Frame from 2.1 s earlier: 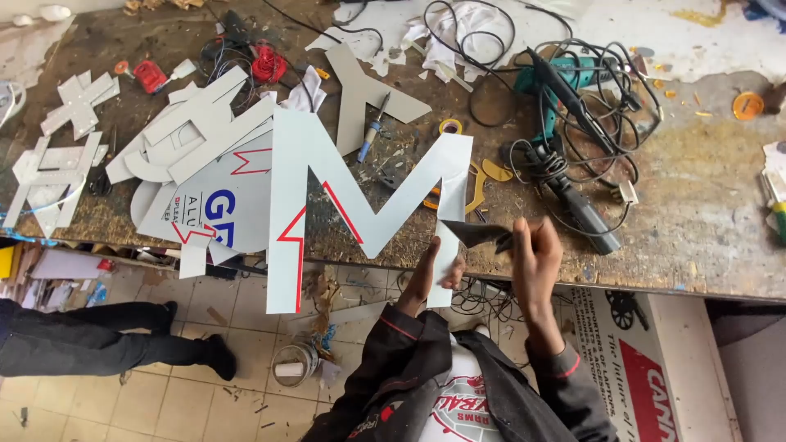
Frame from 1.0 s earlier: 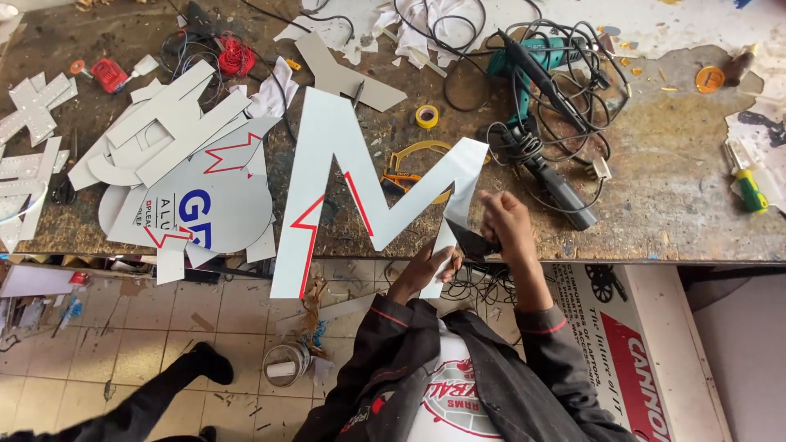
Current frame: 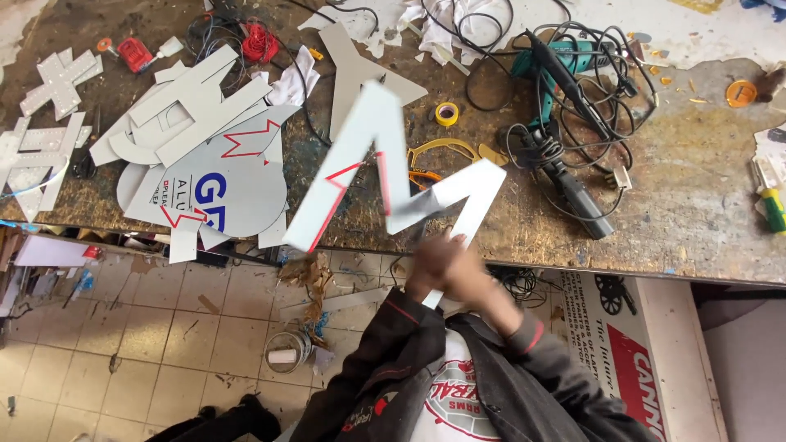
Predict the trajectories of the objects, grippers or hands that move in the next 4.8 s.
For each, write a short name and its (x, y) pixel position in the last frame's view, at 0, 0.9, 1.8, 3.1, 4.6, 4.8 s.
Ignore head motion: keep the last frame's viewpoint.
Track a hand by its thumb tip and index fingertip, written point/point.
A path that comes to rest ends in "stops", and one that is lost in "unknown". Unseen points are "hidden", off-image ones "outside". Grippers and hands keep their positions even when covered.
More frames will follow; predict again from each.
white letter M cutout: (399, 211) (402, 220) (399, 215) (421, 219) (418, 239) (399, 234)
peeled protective film: (430, 211) (421, 216) (484, 193) (444, 223) (583, 246) (543, 227)
left hand: (463, 243)/(464, 244) (446, 248)/(445, 261) (453, 250)/(444, 246) (422, 228)/(429, 220) (435, 242)/(417, 250) (412, 227)/(404, 223)
right hand: (416, 258)/(435, 274) (415, 236)/(442, 217) (481, 201)/(481, 201) (416, 221)/(423, 217) (643, 222)/(648, 247) (573, 184)/(583, 185)

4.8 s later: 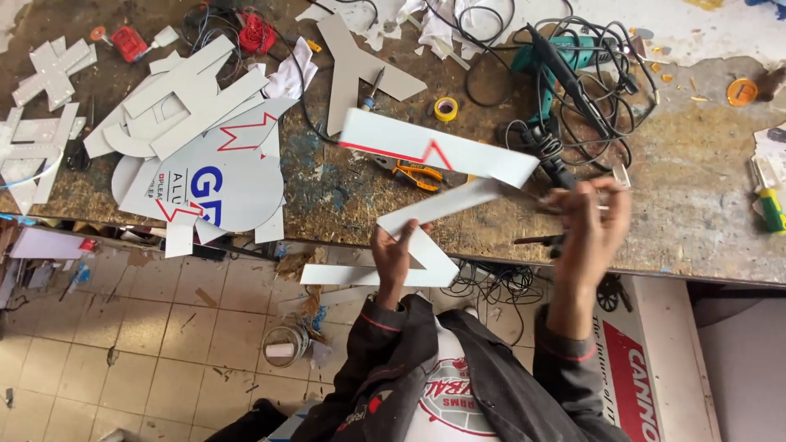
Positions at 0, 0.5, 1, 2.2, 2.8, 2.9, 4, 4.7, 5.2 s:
white letter M cutout: (403, 226) (404, 226) (398, 226) (358, 213) (212, 111) (196, 106) (215, 96) stops
peeled protective film: (550, 221) (482, 226) (481, 227) (469, 298) (347, 279) (335, 276) (332, 260) (336, 253) (342, 242)
white letter L cutout: (135, 200) (135, 200) (135, 200) hidden hidden hidden (90, 193) (23, 242) (120, 207)
left hand: (416, 220)/(408, 215) (408, 226)/(406, 220) (409, 230)/(395, 239) (335, 224)/(347, 219) (201, 133)/(205, 120) (200, 109)/(211, 106) (183, 184)/(191, 182) (183, 212)/(193, 199) (187, 248)/(211, 209)
right hand: (582, 178)/(592, 179) (493, 179)/(468, 198) (489, 192)/(486, 209) (468, 254)/(463, 303) (335, 270)/(330, 289) (328, 268)/(338, 278) (325, 273)/(327, 270) (329, 261)/(336, 277) (321, 260)/(329, 252)

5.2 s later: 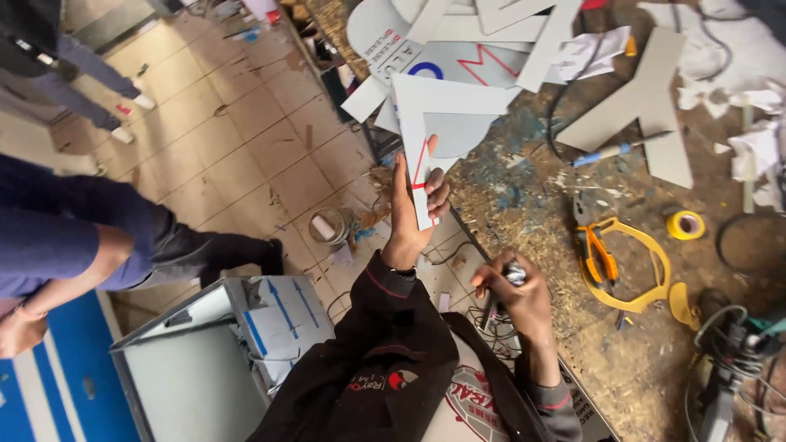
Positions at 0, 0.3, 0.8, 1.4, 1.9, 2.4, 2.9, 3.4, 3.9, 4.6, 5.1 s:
peeled protective film: (511, 276) (479, 243) (464, 229) (479, 238) (488, 241) (482, 239) (484, 241) stops
white letter L cutout: (413, 96) (454, 75) (478, 69) (523, 84) (494, 71) (507, 78) (524, 95) (528, 102) (530, 101) (513, 82) (521, 88)
left hand: (397, 154)/(435, 136) (431, 145)/(469, 130) (440, 140)/(472, 125) (478, 152)/(494, 180) (458, 136)/(503, 132) (463, 144)/(497, 137) (476, 143)/(482, 190) (486, 149)/(493, 184) (484, 153)/(513, 156) (481, 142)/(510, 158) (475, 150)/(511, 150)
right hand: (480, 271)/(490, 269) (452, 234)/(454, 227) (433, 223)/(436, 220) (459, 227)/(460, 223) (462, 222)/(463, 218) (457, 226)/(458, 222) (460, 231)/(464, 227) (470, 228)/(473, 224) (468, 233)/(473, 230) (464, 226)/(466, 222) (459, 227)/(462, 224)

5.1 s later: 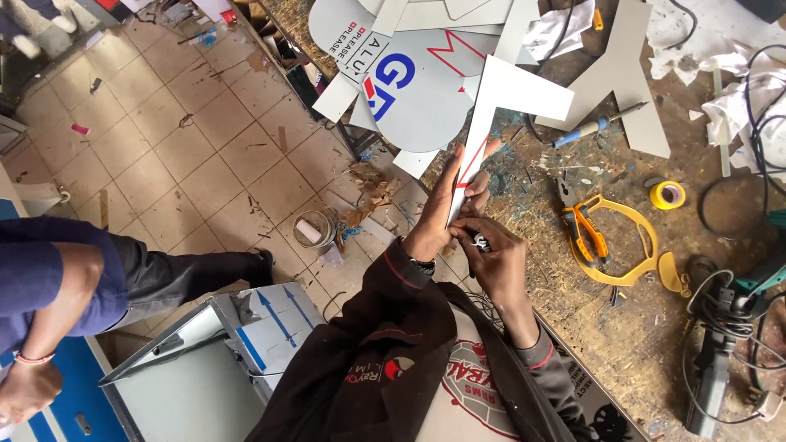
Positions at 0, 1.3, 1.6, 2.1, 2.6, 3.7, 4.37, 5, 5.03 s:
peeled protective film: (481, 243) (486, 242) (485, 241) (483, 245) (486, 247) (478, 244) (645, 238) (503, 245) (506, 245)
white letter L cutout: (499, 79) (476, 72) (489, 74) (525, 86) (544, 93) (462, 68) (472, 87) (519, 100) (513, 101)
left hand: (458, 147)/(494, 143) (447, 140)/(493, 136) (453, 146)/(495, 140) (474, 150)/(486, 194) (492, 165)/(513, 162) (449, 153)/(470, 132) (455, 166)/(478, 146) (496, 170)/(515, 172) (497, 170)/(514, 178)
right hand: (449, 229)/(452, 225) (457, 226)/(458, 223) (453, 229)/(458, 227) (455, 234)/(458, 232) (469, 232)/(467, 229) (457, 231)/(457, 228) (645, 207)/(635, 217) (482, 230)/(483, 226) (487, 229)/(488, 226)

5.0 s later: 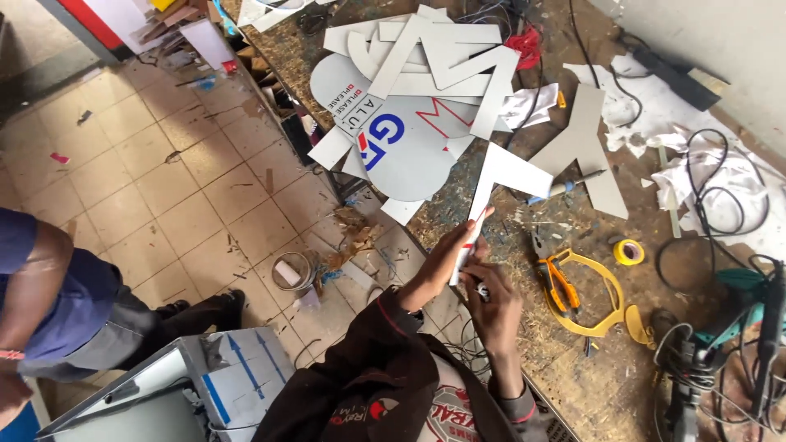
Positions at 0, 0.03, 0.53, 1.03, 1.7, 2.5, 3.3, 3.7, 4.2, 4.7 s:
peeled protective film: (483, 291) (485, 291) (669, 289) (501, 247) (504, 251) (486, 270) (481, 283) (506, 268) (474, 309) (427, 309)
white letter L cutout: (496, 163) (492, 163) (523, 236) (412, 176) (471, 224) (470, 79) stops
rounded cutout with blue GR logo: (393, 130) (393, 130) (393, 130) (393, 130) (393, 130) (393, 130) (393, 122) (365, 158) (372, 176) (418, 140)
left hand: (476, 222)/(493, 225) (477, 222)/(492, 229) (467, 278)/(479, 259) (411, 234)/(428, 253) (431, 248)/(443, 246) (437, 123)/(439, 139) (385, 157)/(381, 164) (321, 189)/(319, 194) (297, 174)/(302, 188) (399, 195)/(429, 200)
right hand: (463, 276)/(464, 273) (467, 276)/(469, 272) (663, 267)/(661, 263) (493, 238)/(510, 223) (511, 252)/(511, 247) (502, 247)/(508, 256) (508, 248)/(493, 251) (521, 232)/(517, 235) (475, 258)/(465, 267) (436, 258)/(423, 262)

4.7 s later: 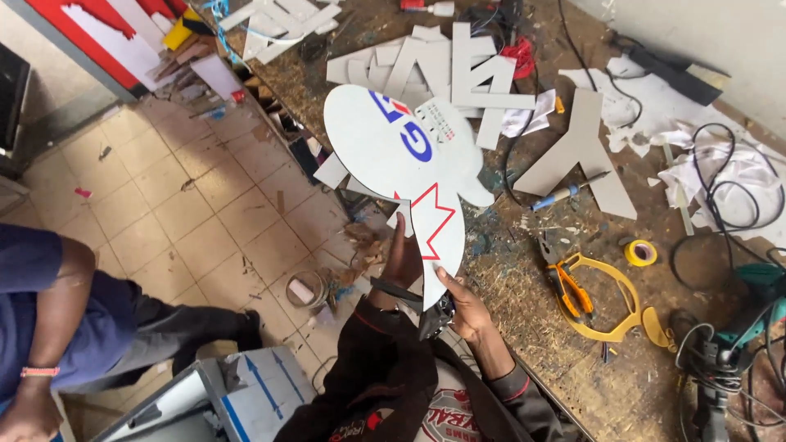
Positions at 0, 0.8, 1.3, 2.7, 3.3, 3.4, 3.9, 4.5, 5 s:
peeled protective film: (435, 319) (441, 317) (460, 312) (443, 315) (440, 313) (441, 313) (437, 316) (442, 311) (444, 314)
rounded cutout with blue GR logo: (415, 153) (427, 143) (439, 142) (461, 149) (452, 149) (452, 149) (452, 149) (444, 149) (457, 151)
left hand: (400, 208)/(431, 211) (436, 200)/(460, 215) (435, 201)/(461, 222) (444, 220)/(450, 224) (439, 217)/(448, 224) (439, 217)/(448, 224) (439, 217)/(448, 225) (434, 216)/(451, 228) (445, 219)/(451, 224)
right hand: (440, 267)/(429, 273) (449, 255)/(430, 268) (429, 307)/(429, 297) (418, 313)/(419, 310) (415, 312)/(417, 308) (416, 312)/(418, 308) (417, 307)/(417, 307) (417, 314)/(418, 309) (420, 316)/(421, 312)

